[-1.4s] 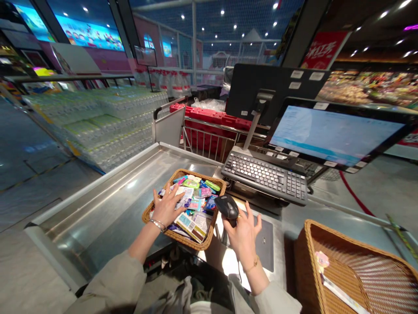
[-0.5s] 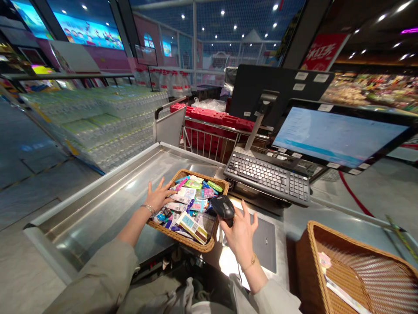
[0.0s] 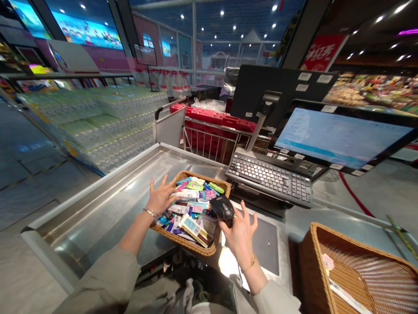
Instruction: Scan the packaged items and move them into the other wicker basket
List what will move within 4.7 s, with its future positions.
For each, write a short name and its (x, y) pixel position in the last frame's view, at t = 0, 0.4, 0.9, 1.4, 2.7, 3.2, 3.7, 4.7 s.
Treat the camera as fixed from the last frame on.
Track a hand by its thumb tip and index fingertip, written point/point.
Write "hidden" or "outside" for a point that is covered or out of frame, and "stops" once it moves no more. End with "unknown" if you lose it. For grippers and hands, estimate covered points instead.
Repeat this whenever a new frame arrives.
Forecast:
black barcode scanner: (222, 209) (238, 209) (257, 215) (271, 221) (284, 226) (285, 227) (305, 234) (374, 270)
slim white and purple toothbrush pack: (185, 194) (210, 189) (234, 193) (252, 196) (266, 198) (266, 199) (281, 204) (322, 226)
left hand: (178, 196)/(179, 193) (202, 192)/(201, 189) (225, 193)/(225, 190) (244, 196)/(243, 193) (258, 198)/(257, 195) (258, 198)/(257, 196) (272, 201)/(270, 198) (311, 219)/(310, 215)
right hand: (224, 219)/(225, 213) (239, 220)/(239, 214) (258, 226)/(258, 219) (272, 233)/(273, 224) (286, 240)/(286, 229) (286, 241)/(287, 231) (304, 248)/(307, 239) (365, 278)/(364, 273)

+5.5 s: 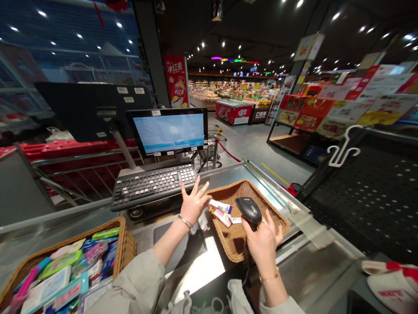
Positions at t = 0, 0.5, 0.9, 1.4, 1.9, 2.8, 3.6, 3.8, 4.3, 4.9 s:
black barcode scanner: (249, 211) (250, 211) (224, 207) (197, 214) (158, 232) (155, 237) stops
slim white and purple toothbrush pack: (220, 206) (224, 215) (220, 223) stops
left hand: (209, 201)/(211, 199) (215, 204)/(219, 193) (186, 208)/(188, 196) (148, 224)/(149, 210) (107, 257)/(108, 239) (124, 273)/(136, 248) (106, 262)/(110, 246) (104, 263)/(108, 248) (111, 262)/(113, 246) (113, 260)/(112, 249)
right hand: (244, 218)/(249, 215) (245, 218)/(248, 217) (220, 216)/(223, 213) (194, 225)/(198, 219) (158, 244)/(162, 239) (155, 251)/(158, 243) (154, 249)/(158, 242) stops

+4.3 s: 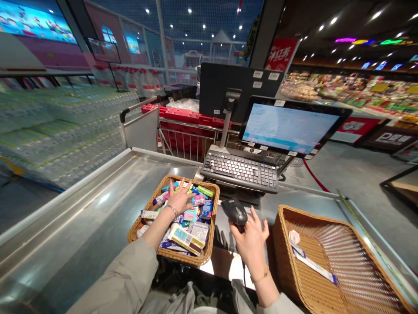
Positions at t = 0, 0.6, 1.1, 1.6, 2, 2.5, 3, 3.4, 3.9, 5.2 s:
black barcode scanner: (234, 212) (234, 212) (236, 212) (240, 210) (246, 213) (255, 216) (256, 216) (256, 217) (259, 216) (320, 237)
pink and blue packet: (198, 200) (198, 199) (199, 198) (209, 192) (222, 192) (234, 192) (236, 192) (236, 193) (236, 193) (270, 203)
left hand: (193, 206)/(196, 196) (194, 206)/(195, 198) (194, 204)/(195, 198) (204, 198)/(206, 191) (217, 197)/(220, 188) (227, 197)/(231, 189) (230, 197)/(234, 189) unknown
right hand: (233, 222)/(233, 220) (234, 222)/(233, 219) (235, 222)/(235, 218) (239, 222)/(240, 216) (246, 226)/(246, 217) (255, 228)/(255, 218) (256, 229)/(257, 220) (257, 229)/(257, 220) (258, 230)/(259, 221) (315, 248)/(318, 240)

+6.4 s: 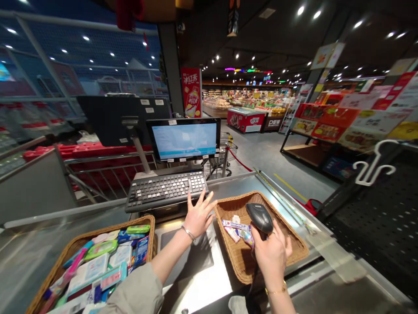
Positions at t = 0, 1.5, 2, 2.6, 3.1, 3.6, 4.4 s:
black barcode scanner: (259, 218) (153, 252) (145, 258) (143, 258) (142, 258) (150, 252) (169, 244)
slim white and purple toothbrush pack: (77, 304) (77, 304) (77, 304) outside outside (81, 281) (136, 239)
left hand: (215, 214)/(219, 202) (92, 291)/(92, 273) outside/(55, 305) outside/(63, 308) outside (73, 293)/(71, 287) (124, 254)/(121, 251)
right hand: (252, 226)/(257, 228) (155, 265)/(154, 256) (144, 272)/(146, 261) (142, 273)/(146, 261) (141, 274)/(145, 264) (149, 267)/(152, 261) (170, 260)/(172, 250)

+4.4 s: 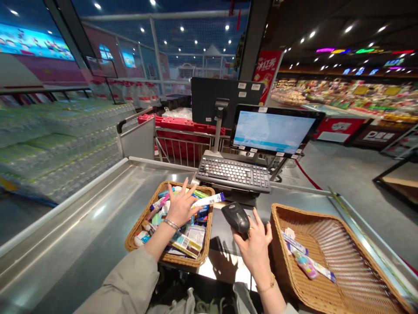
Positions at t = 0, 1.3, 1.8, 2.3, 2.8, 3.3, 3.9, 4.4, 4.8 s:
black barcode scanner: (236, 217) (249, 221) (249, 222) (249, 222) (248, 222) (255, 221) (273, 222) (289, 225) (306, 232)
slim white and purple toothbrush pack: (208, 200) (229, 199) (229, 199) (229, 200) (229, 199) (233, 197) (245, 198) (256, 199) (270, 203)
left hand: (200, 205)/(198, 203) (222, 203)/(219, 201) (223, 205)/(219, 202) (223, 205)/(219, 202) (222, 203)/(219, 201) (226, 202)/(223, 199) (238, 200)/(235, 198) (250, 202)/(247, 199) (262, 206)/(258, 202)
right hand: (236, 230)/(237, 223) (249, 233)/(250, 224) (249, 235)/(249, 227) (249, 236)/(249, 228) (249, 236)/(249, 228) (255, 234)/(256, 227) (271, 233)/(273, 227) (287, 236)/(289, 228) (301, 241)/(304, 236)

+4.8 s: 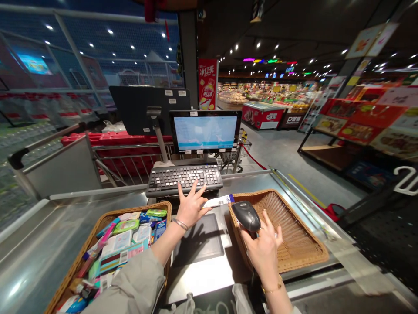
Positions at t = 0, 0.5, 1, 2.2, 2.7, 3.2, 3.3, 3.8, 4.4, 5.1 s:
black barcode scanner: (246, 216) (263, 220) (287, 223) (224, 213) (196, 220) (179, 227) (178, 228) (171, 232) (171, 232) (178, 231)
slim white and purple toothbrush pack: (219, 201) (232, 204) (253, 214) hidden (239, 234) stops
teal toothbrush pack with pink label: (123, 258) (123, 258) (123, 258) (123, 258) (123, 258) (123, 258) (123, 258) (123, 258) (121, 259) (130, 241)
left hand: (211, 207)/(207, 204) (224, 207)/(222, 204) (242, 209)/(245, 203) (179, 223)/(181, 212) (148, 239)/(151, 226) (123, 258)/(129, 242) (119, 261)/(125, 244) (109, 272)/(116, 253) (110, 269)/(114, 257) (123, 248)/(124, 238)
right hand: (243, 227)/(247, 220) (257, 228)/(260, 226) (279, 229)/(282, 232) (219, 223)/(223, 220) (194, 231)/(196, 228) (178, 239)/(180, 236) (176, 241)/(178, 237) (170, 244)/(172, 240) (170, 245)/(172, 240) (179, 243)/(180, 236)

